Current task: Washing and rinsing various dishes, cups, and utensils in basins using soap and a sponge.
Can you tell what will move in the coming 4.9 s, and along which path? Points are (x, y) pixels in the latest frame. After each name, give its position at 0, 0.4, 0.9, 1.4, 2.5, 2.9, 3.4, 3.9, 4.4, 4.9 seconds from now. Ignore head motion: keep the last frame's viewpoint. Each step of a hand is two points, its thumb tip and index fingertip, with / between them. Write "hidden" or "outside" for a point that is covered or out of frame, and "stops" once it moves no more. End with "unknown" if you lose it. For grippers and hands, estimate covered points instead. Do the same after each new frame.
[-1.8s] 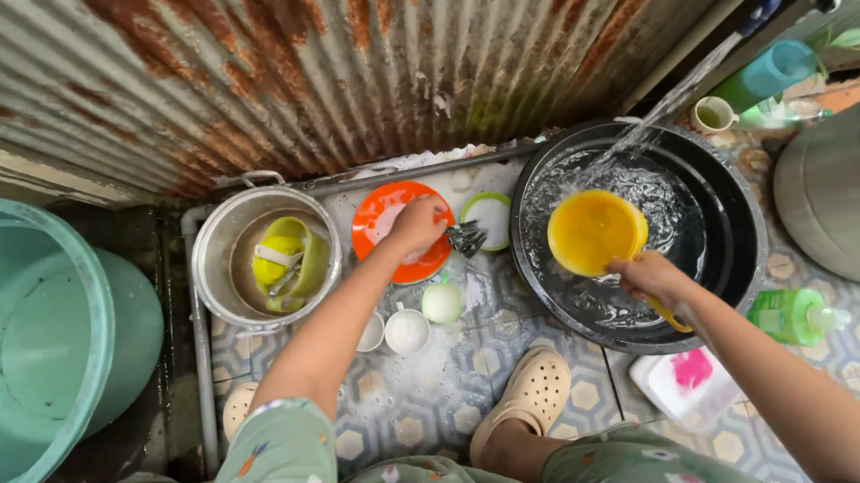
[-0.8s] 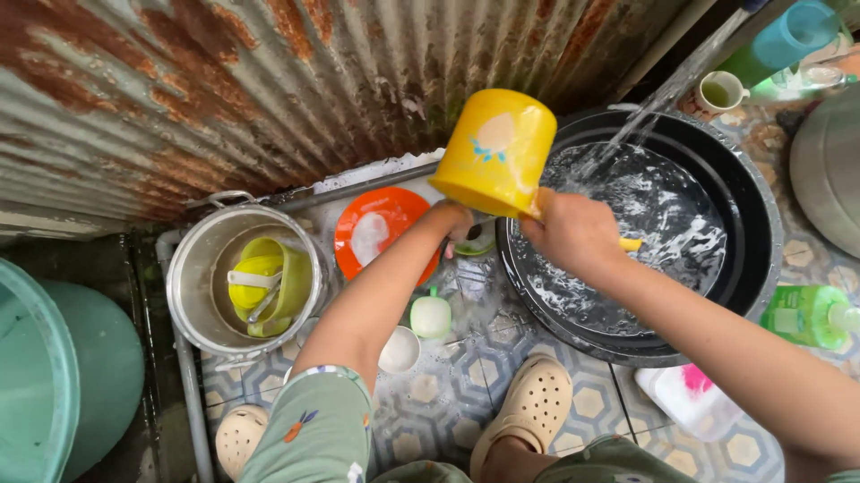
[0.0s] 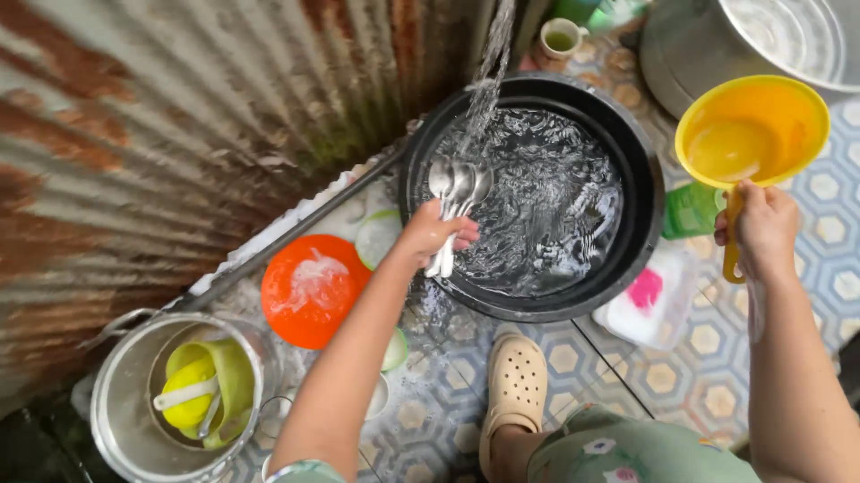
yellow plastic water dipper: (750, 133) (707, 309) (670, 402) (566, 383) stops
bunch of metal spoons: (454, 208) (467, 213) (480, 218) (476, 202) (464, 219) (459, 213) (466, 222) (470, 231) (471, 215) (461, 224)
left hand: (467, 218)/(465, 211) (477, 239)/(471, 235) (490, 235)/(495, 212) (494, 211)/(494, 203) (467, 236)/(466, 220) (467, 229)/(470, 223) (467, 202)/(481, 212) (465, 221)/(469, 224) (478, 216)/(473, 223) (465, 214)/(466, 219)
right hand: (749, 182)/(733, 194) (773, 321)/(760, 332) (705, 402)/(708, 410) (592, 230)/(588, 227) (469, 191)/(480, 182) (462, 172)/(452, 169) (459, 179)/(449, 162) (475, 202)/(474, 198) (481, 172)/(480, 174) (464, 194)/(462, 176)

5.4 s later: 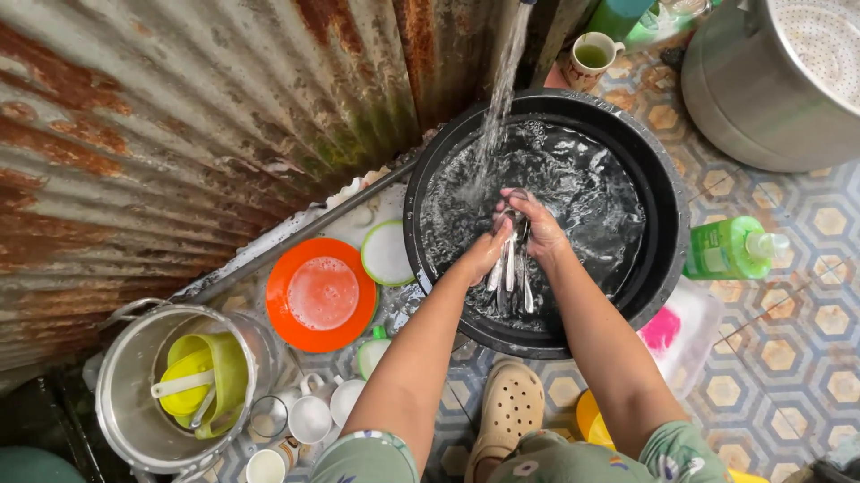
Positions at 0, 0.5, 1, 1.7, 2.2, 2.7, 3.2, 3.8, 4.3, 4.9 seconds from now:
bunch of metal spoons: (511, 255) (505, 249) (505, 246) (496, 234) (497, 242) (500, 240) (507, 247) (502, 247) (508, 235) (497, 244)
left hand: (508, 222)/(512, 237) (507, 245)/(492, 244) (524, 261)/(517, 241) (506, 224)/(509, 227) (508, 231)/(506, 233) (494, 221)/(498, 221) (516, 232)/(497, 231) (498, 227)/(499, 226) (494, 214)/(508, 221) (508, 232)/(495, 223)
right hand: (511, 200)/(503, 190) (505, 217)/(503, 212) (514, 196)/(506, 190) (523, 187)/(504, 188) (512, 205)/(509, 201) (520, 194)/(513, 185) (523, 193)/(520, 195) (513, 202)/(509, 200) (525, 188)/(522, 183) (513, 199)/(511, 191)

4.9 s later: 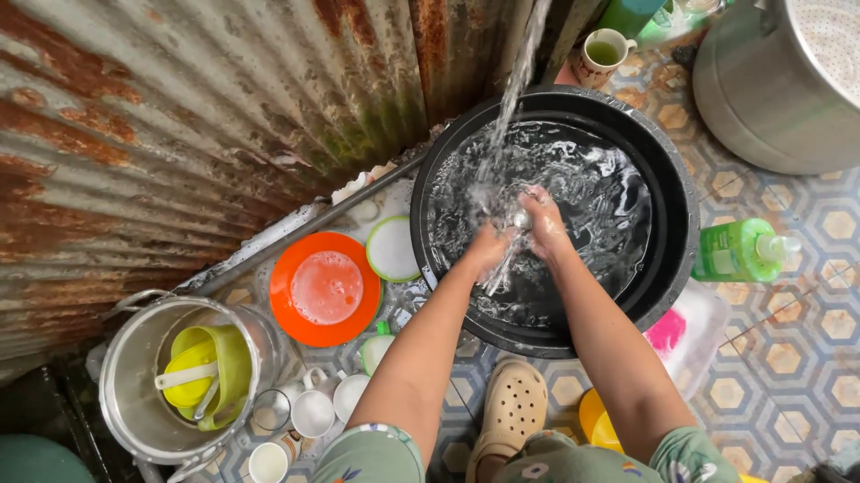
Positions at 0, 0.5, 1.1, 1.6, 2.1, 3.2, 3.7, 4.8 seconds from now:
bunch of metal spoons: (504, 241) (507, 238) (500, 238) (503, 223) (510, 243) (516, 234) (513, 239) (511, 244)
left hand: (515, 230)/(503, 220) (498, 249)/(490, 229) (509, 231)/(514, 234) (500, 245)/(495, 231) (521, 236)/(526, 241) (530, 239)/(527, 239) (525, 260)/(521, 248) (518, 252)/(515, 246)

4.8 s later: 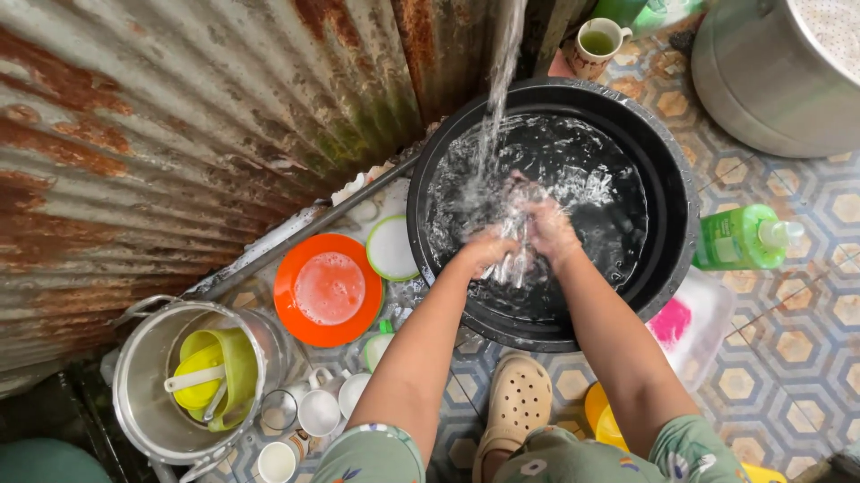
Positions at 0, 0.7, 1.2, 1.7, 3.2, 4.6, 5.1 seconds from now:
bunch of metal spoons: (512, 239) (509, 226) (498, 230) (451, 201) (173, 418) hidden hidden
green plastic mug: (378, 350) (378, 350) (378, 350) (378, 350) (378, 350) (393, 300) (380, 260)
left hand: (520, 247)/(516, 241) (524, 241)/(529, 236) (516, 244)/(515, 234) (466, 216)/(472, 205) (179, 422)/(175, 423) (406, 318)/(391, 265) (359, 248)/(376, 241)
right hand: (528, 194)/(521, 184) (524, 200)/(530, 168) (516, 189)/(508, 173) (458, 172)/(453, 157) (126, 409)/(124, 400) (497, 214)/(473, 231) (537, 178)/(539, 178)

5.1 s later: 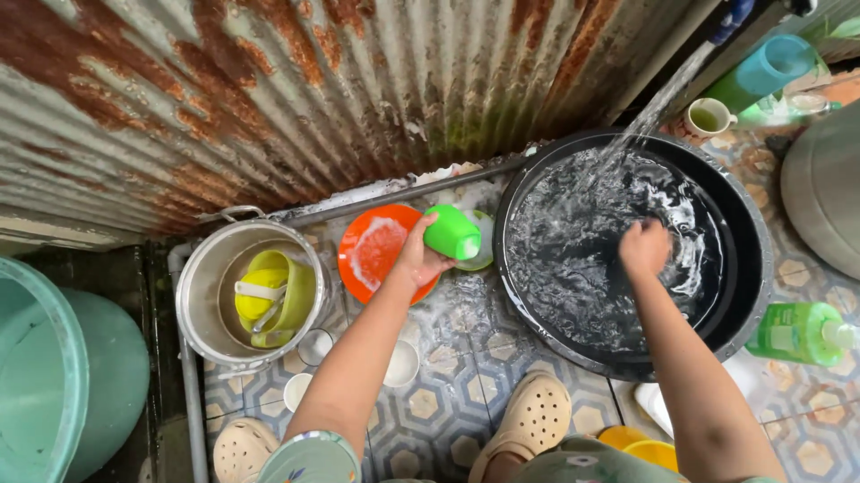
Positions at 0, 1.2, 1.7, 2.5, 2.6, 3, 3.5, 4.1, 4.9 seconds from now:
green plastic mug: (453, 233) (465, 231) (547, 250) (582, 249) (598, 252) (588, 256) (597, 252) (586, 257) (594, 253)
left hand: (436, 217)/(449, 218) (478, 252)/(459, 203) (567, 244)/(545, 224) (579, 283)/(588, 234) (603, 281)/(615, 242) (596, 261)/(569, 228) (591, 258)/(570, 226) (585, 254)/(572, 225) (602, 256)/(578, 217)
right hand: (617, 210)/(616, 210) (509, 207)/(482, 213) (574, 199)/(540, 211) (582, 253)/(570, 251) (596, 246)/(582, 239) (593, 253)/(587, 249) (588, 253)/(575, 243) (580, 258)/(572, 261) (592, 247)/(574, 239)

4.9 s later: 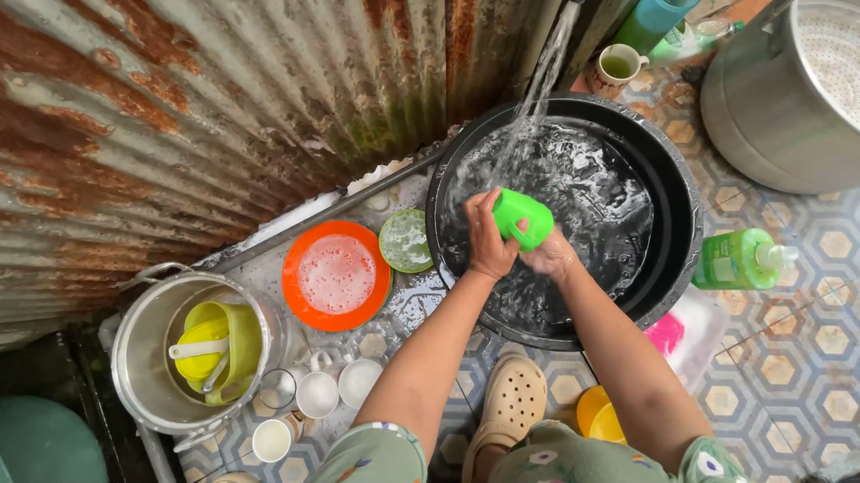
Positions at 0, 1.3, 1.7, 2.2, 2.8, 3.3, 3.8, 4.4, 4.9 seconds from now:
green plastic mug: (523, 219) (474, 194) (111, 340) outside (87, 423) outside stops
white mug with print: (360, 382) (360, 382) (360, 382) (360, 382) (360, 382) (360, 382) (392, 375) (413, 245) (423, 254)
left hand: (528, 220)/(497, 187) (476, 213)/(441, 158) (182, 312)/(93, 265) (21, 472)/outside (97, 411)/(23, 402) (340, 413)/(321, 357) (406, 397)/(386, 347) (427, 271)/(407, 221) (392, 244)/(414, 237)
right hand: (526, 211)/(509, 207) (482, 184)/(472, 180) (287, 231)/(273, 239) (24, 457)/(19, 439) (87, 404)/(89, 380) (278, 279)/(271, 269) (587, 210)/(591, 212) (483, 201)/(461, 215) (500, 212)/(474, 220)

